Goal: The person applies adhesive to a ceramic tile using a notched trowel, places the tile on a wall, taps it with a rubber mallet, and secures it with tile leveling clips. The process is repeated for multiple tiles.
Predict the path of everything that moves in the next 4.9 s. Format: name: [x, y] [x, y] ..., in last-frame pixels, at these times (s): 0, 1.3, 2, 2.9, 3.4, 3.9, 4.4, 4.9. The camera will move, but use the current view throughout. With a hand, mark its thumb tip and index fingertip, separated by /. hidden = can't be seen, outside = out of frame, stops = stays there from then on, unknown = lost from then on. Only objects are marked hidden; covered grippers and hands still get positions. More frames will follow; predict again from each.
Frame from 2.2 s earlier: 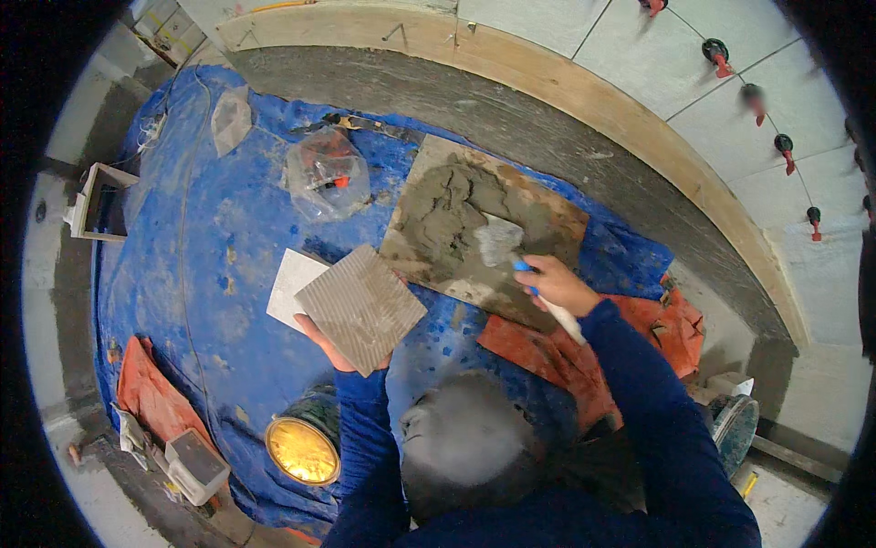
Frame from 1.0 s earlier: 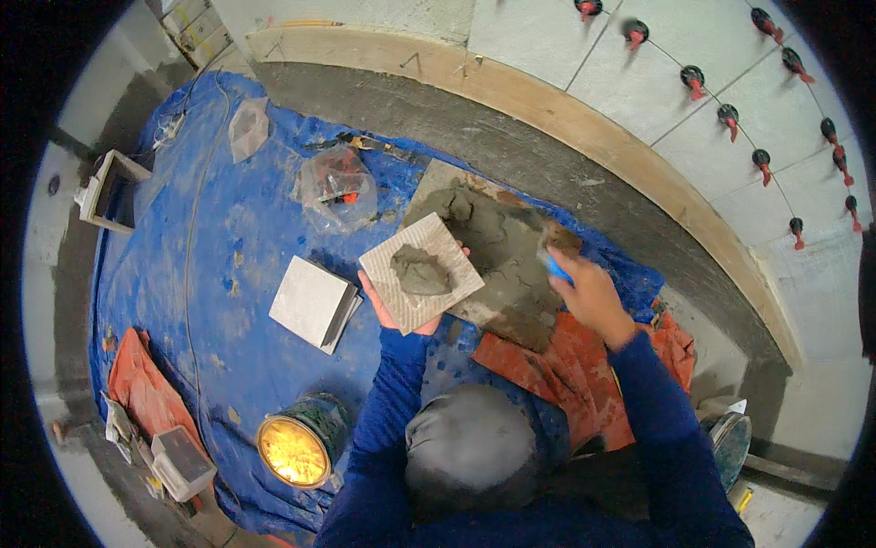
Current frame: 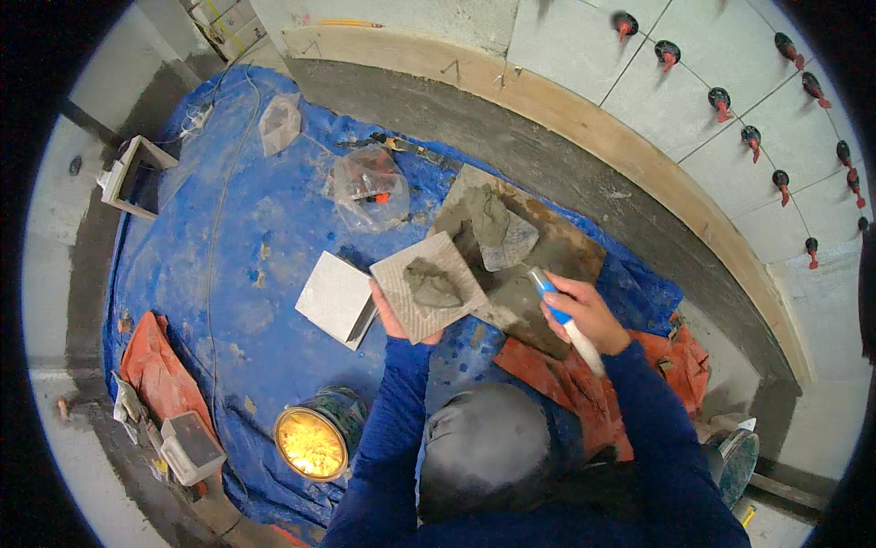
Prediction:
square ceramic tile with ribbed back: [428, 286] [690, 304] [647, 360] [643, 368] [658, 357] [690, 387] [485, 254] [434, 237]
trowel with blue and white handle: [539, 279] [748, 341] [735, 344] [724, 350] [735, 358] [769, 394] [654, 332] [495, 352]
left hand: [371, 283]/[404, 256] [642, 256]/[686, 245] [308, 412]/[254, 414] [406, 500]/[371, 490] [402, 471]/[376, 460] [408, 353]/[459, 295] [166, 372]/[363, 94] [225, 275]/[343, 165]
right hand: [548, 301]/[537, 290] [721, 374]/[736, 355] [716, 374]/[720, 356] [712, 380]/[704, 343] [719, 384]/[713, 345] [743, 420]/[750, 401] [637, 341]/[638, 336] [487, 338]/[485, 342]

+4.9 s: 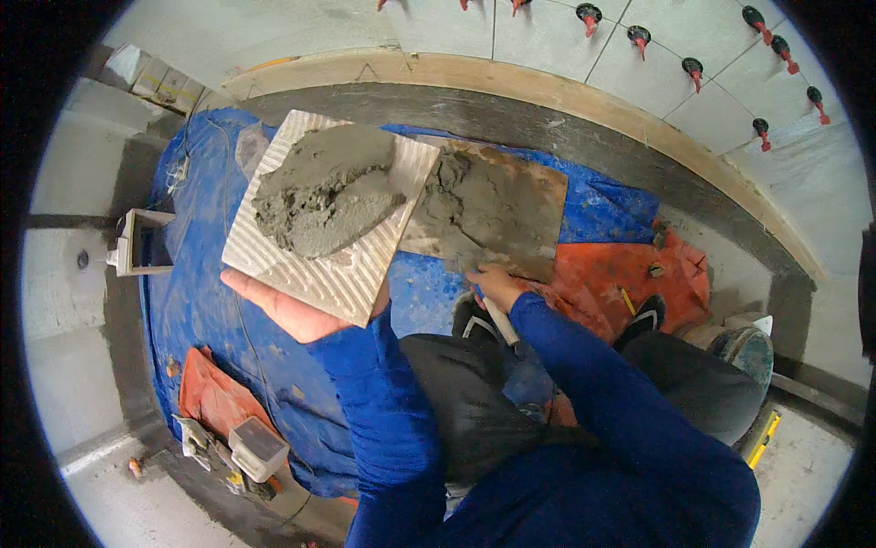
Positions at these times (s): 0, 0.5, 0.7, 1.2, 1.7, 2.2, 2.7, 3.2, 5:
square ceramic tile with ribbed back: [330, 215] [353, 191] [400, 182] [513, 184] [506, 170] [560, 204] [563, 191] [539, 172] [522, 175]
trowel with blue and white handle: [476, 285] [520, 209] [588, 177] [741, 245] [729, 290] [778, 245] [781, 230] [756, 269] [767, 276]
left hand: [219, 277]/[269, 195] [247, 241]/[297, 160] [279, 210]/[339, 139] [377, 177]/[462, 116] [381, 174]/[468, 98] [420, 162]/[529, 113] [429, 161]/[523, 113] [408, 175]/[523, 104] [398, 170]/[490, 110]
right hand: [465, 274]/[466, 278] [526, 228]/[521, 205] [596, 212]/[593, 166] [743, 280]/[754, 241] [746, 353]/[757, 287] [799, 295]/[790, 224] [807, 276]/[798, 216] [786, 269]/[765, 291] [779, 324]/[787, 271]

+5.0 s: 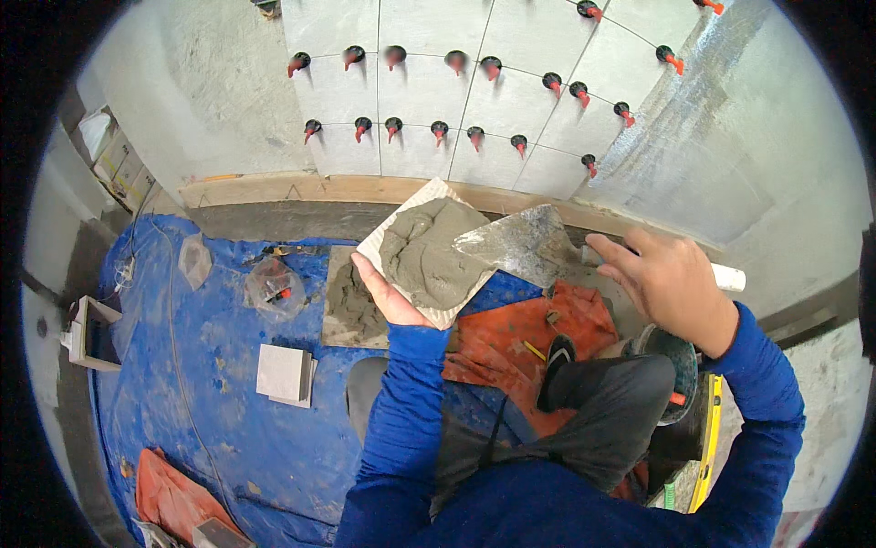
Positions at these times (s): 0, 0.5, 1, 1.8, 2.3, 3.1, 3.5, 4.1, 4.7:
square ceramic tile with ribbed back: [428, 252] [426, 248] [460, 256] [476, 268] [456, 252] [444, 256] [431, 255] stops
trowel with blue and white handle: [589, 253] [601, 264] [613, 214] [619, 193] [597, 265] [554, 267] [550, 268] [580, 283] [601, 226]
left hand: [351, 257]/[405, 213] [350, 249]/[405, 210] [372, 243]/[440, 211] [383, 248]/[446, 217] [374, 255]/[431, 214] [375, 253]/[426, 209] [369, 252]/[417, 207] [357, 258]/[402, 211] [347, 254]/[393, 214]
right hand: [613, 276]/[600, 243] [626, 285]/[615, 253] [636, 240]/[619, 207] [650, 196]/[635, 180] [611, 258]/[601, 270] [580, 270]/[574, 256] [577, 290]/[573, 256] [604, 297]/[597, 270] [616, 255]/[613, 228]

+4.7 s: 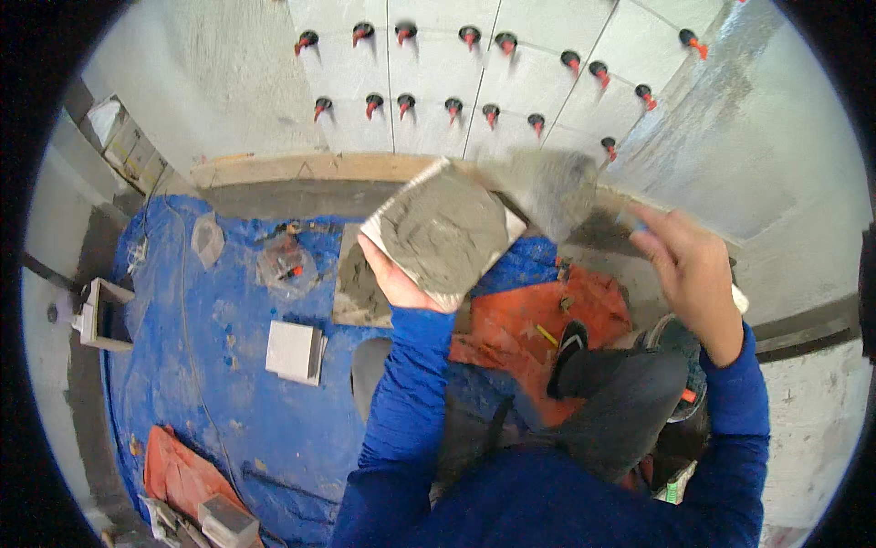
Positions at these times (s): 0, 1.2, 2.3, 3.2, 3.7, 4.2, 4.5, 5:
square ceramic tile with ribbed back: [442, 233] [319, 268] [313, 270] [412, 259] [379, 249] [405, 256] [407, 262] [295, 281]
trowel with blue and white handle: [619, 215] [476, 307] [412, 304] [526, 233] [556, 255] [550, 231] [560, 215] [454, 328]
left hand: [355, 237]/[403, 196] [251, 298]/[277, 246] [244, 293]/[276, 243] [327, 267]/[375, 228] [298, 275]/[330, 225] [316, 261]/[364, 214] [319, 262]/[367, 218] [230, 317]/[258, 254]
right hand: [633, 247]/[631, 219] [478, 318]/[481, 320] [411, 312]/[414, 293] [541, 254]/[531, 231] [587, 293]/[572, 249] [597, 252]/[563, 219] [606, 243]/[579, 196] [456, 331]/[458, 328]

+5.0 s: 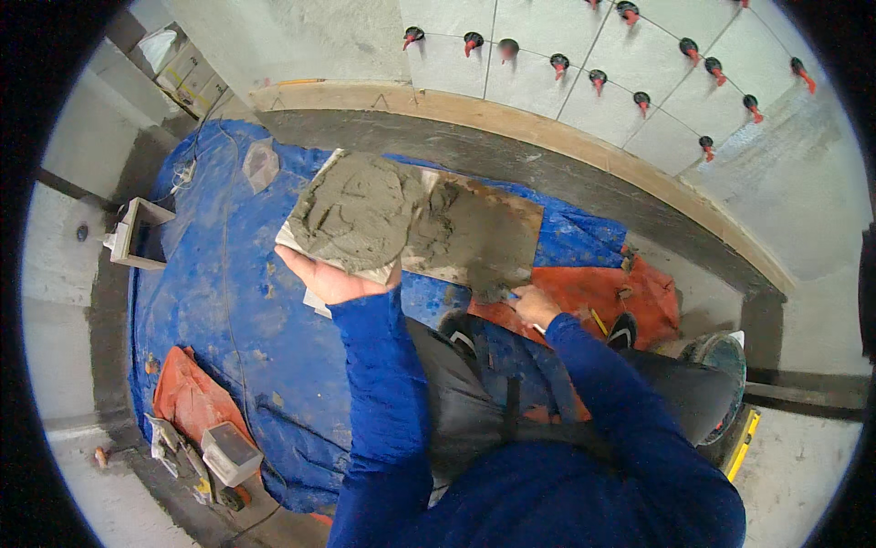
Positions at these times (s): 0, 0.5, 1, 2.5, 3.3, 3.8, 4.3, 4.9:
square ceramic tile with ribbed back: [357, 215] [363, 205] [370, 202] [381, 203] [480, 215] [503, 214] [537, 240] [494, 214]
trowel with blue and white handle: [509, 295] [469, 257] [542, 225] [542, 209] [690, 250] [642, 281] [713, 189] [653, 301]
left hand: [274, 246]/[317, 180] [279, 230]/[323, 172] [286, 228]/[330, 169] [296, 219]/[340, 170] [378, 219]/[439, 168] [407, 211]/[468, 163] [440, 201]/[513, 174] [406, 219]/[463, 175]
right hand: [511, 299]/[513, 296] [469, 262]/[473, 250] [547, 245]/[546, 222] [551, 238]/[550, 205] [694, 276]/[697, 239] [667, 309]/[641, 270] [751, 225]/[722, 181] [683, 339]/[667, 312]

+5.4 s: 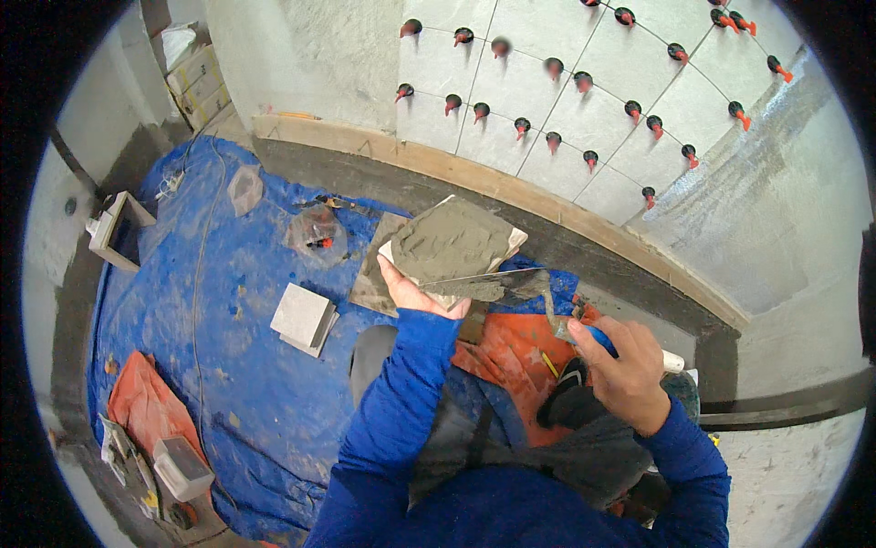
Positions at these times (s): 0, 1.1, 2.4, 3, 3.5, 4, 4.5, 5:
square ceramic tile with ribbed back: [452, 249] [472, 261] [483, 273] [528, 359] [493, 314] [408, 259] [422, 261] [508, 272]
trowel with blue and white handle: [558, 321] [598, 292] [655, 231] [668, 287] [700, 261] [545, 315] [442, 326] [482, 361]
left hand: [375, 252]/[424, 218] [404, 232]/[468, 211] [400, 237]/[462, 220] [472, 283]/[536, 297] [418, 263]/[480, 255] [330, 253]/[379, 214] [350, 247]/[396, 219] [435, 234]/[483, 212]
right hand: [593, 352]/[575, 327] [650, 304]/[616, 279] [678, 256]/[656, 220] [693, 285]/[667, 267] [706, 286]/[698, 262] [547, 334]/[542, 320] [455, 354]/[457, 337] [567, 306]/[569, 280]

